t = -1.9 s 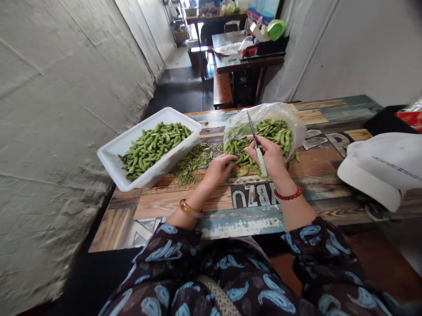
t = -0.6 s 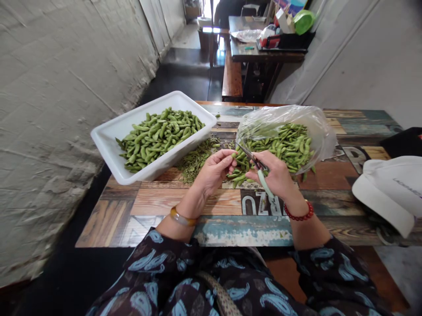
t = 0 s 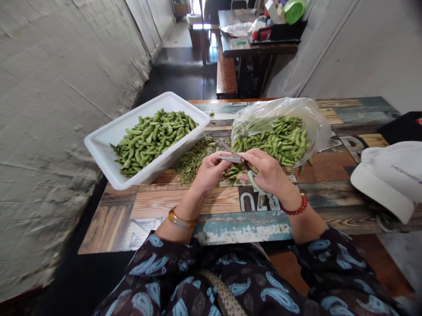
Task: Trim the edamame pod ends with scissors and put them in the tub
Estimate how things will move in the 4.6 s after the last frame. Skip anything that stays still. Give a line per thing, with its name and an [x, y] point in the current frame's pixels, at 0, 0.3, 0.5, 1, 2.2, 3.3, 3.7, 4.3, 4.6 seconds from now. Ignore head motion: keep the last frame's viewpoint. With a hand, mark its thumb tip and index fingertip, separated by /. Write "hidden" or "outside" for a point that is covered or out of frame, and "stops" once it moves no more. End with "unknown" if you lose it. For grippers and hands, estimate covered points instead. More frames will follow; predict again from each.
scissors with pale green handles: [245, 165] [246, 165] [245, 165] [252, 162] [241, 164] [253, 160] [253, 159] [244, 162] [241, 165]
green edamame pod: hidden hidden hidden hidden hidden [234, 167] [227, 156] [225, 156] [226, 160]
left hand: [234, 160]/[233, 158] [234, 159]/[234, 159] [233, 160]/[234, 160] [234, 163]/[233, 159] [231, 157]/[225, 159] [234, 169]/[233, 172] [232, 159]/[225, 161] [234, 160]/[224, 161] [237, 163]/[229, 161]
right hand: [238, 177]/[235, 156] [237, 179]/[235, 158] [238, 179]/[235, 159] [240, 168]/[242, 153] [235, 176]/[235, 160] [242, 163]/[244, 150] [242, 165]/[243, 151] [237, 175]/[237, 157] [235, 178]/[233, 159]

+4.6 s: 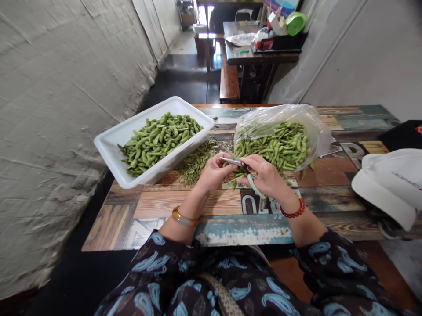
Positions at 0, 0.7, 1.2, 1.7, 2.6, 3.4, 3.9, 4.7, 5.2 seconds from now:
scissors with pale green handles: [244, 168] [245, 166] [245, 168] [248, 163] [247, 165] [255, 162] [253, 162] [248, 167] [248, 166]
green edamame pod: hidden hidden hidden hidden hidden [239, 168] [231, 161] stops
left hand: [240, 165]/[232, 163] [239, 164]/[239, 162] [238, 163]/[236, 165] [230, 157]/[223, 156] [234, 160]/[227, 160] [238, 173]/[239, 176] [237, 165]/[234, 164] [238, 166]/[242, 166] [238, 165]/[241, 164]
right hand: [238, 180]/[236, 162] [237, 181]/[237, 161] [238, 178]/[238, 163] [238, 175]/[242, 156] [238, 177]/[239, 162] [244, 167]/[246, 153] [242, 170]/[244, 155] [243, 177]/[240, 160] [243, 176]/[241, 160]

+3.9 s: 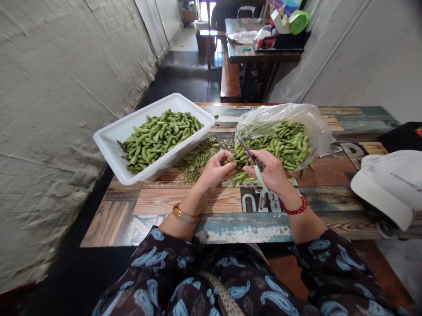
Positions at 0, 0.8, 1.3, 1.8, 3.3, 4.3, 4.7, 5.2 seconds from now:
scissors with pale green handles: [254, 161] [248, 165] [248, 164] [248, 166] [245, 163] [258, 160] [257, 159] [248, 162]
green edamame pod: hidden hidden hidden hidden hidden [243, 171] [242, 170] [233, 157]
left hand: [238, 163]/[234, 162] [238, 164]/[243, 164] [238, 163]/[242, 163] [239, 162]/[241, 165] [238, 159]/[232, 161] [246, 173]/[243, 174] [242, 172]/[239, 174] [236, 158]/[232, 159]
right hand: [243, 169]/[245, 154] [243, 176]/[240, 159] [243, 175]/[241, 159] [242, 178]/[239, 163] [237, 178]/[239, 159] [246, 164]/[248, 151] [246, 165]/[247, 151] [240, 177]/[241, 158]

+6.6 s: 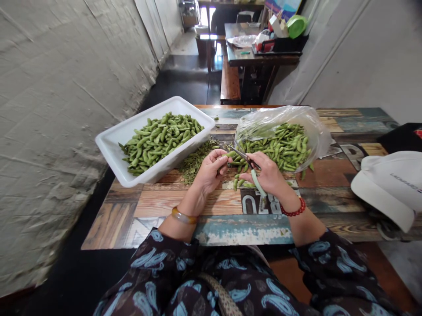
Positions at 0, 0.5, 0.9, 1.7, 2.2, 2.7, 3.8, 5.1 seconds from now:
green edamame pod: hidden hidden hidden [243, 172] [233, 157] [229, 156] [229, 161] [224, 157]
left hand: [231, 157]/[226, 155] [237, 162]/[230, 160] [231, 158]/[226, 156] [243, 177]/[244, 179] [236, 159]/[233, 162] [232, 156]/[228, 158] [236, 162]/[235, 160] [232, 157]/[225, 156]
right hand: [240, 176]/[243, 157] [238, 178]/[241, 160] [240, 176]/[241, 161] [245, 167]/[247, 154] [244, 168]/[246, 154] [242, 174]/[243, 158] stops

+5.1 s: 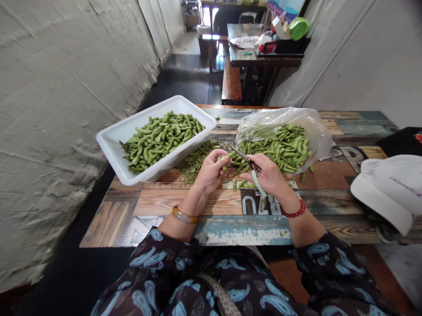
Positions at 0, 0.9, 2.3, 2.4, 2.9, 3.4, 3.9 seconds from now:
scissors with pale green handles: [249, 163] [249, 164] [263, 158] [261, 159] [251, 164] stops
green edamame pod: hidden hidden [239, 160] [233, 157] [230, 158] [231, 160] [231, 163]
left hand: [233, 157]/[226, 156] [235, 159]/[229, 157] [244, 160]/[241, 162] [243, 156]/[238, 158] [242, 159]/[237, 159] [243, 160]/[237, 159] [236, 156]/[228, 154]
right hand: [241, 175]/[243, 158] [241, 177]/[242, 161] [251, 161]/[254, 149] [250, 164]/[252, 150] [242, 176]/[243, 160] [242, 176]/[242, 162] [241, 176]/[243, 158]

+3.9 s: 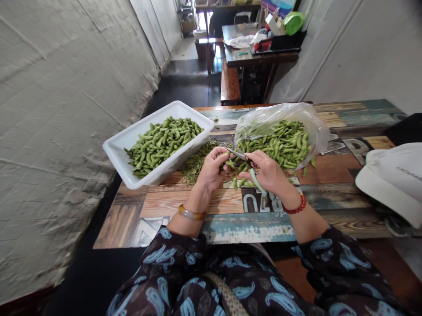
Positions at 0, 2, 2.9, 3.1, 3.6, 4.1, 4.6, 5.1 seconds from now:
scissors with pale green handles: [248, 162] [261, 156] [264, 157] [262, 155] [262, 156] [257, 159] [251, 164] [245, 166]
green edamame pod: hidden hidden [258, 177] [251, 166] [245, 165] [241, 163] [238, 165] [229, 163]
right hand: [240, 174]/[241, 157] [249, 160]/[251, 147] [252, 159]/[253, 148] [252, 157]/[253, 145] [252, 159]/[251, 147] [245, 164]/[244, 154] [241, 169]/[240, 158] [240, 178]/[237, 159]

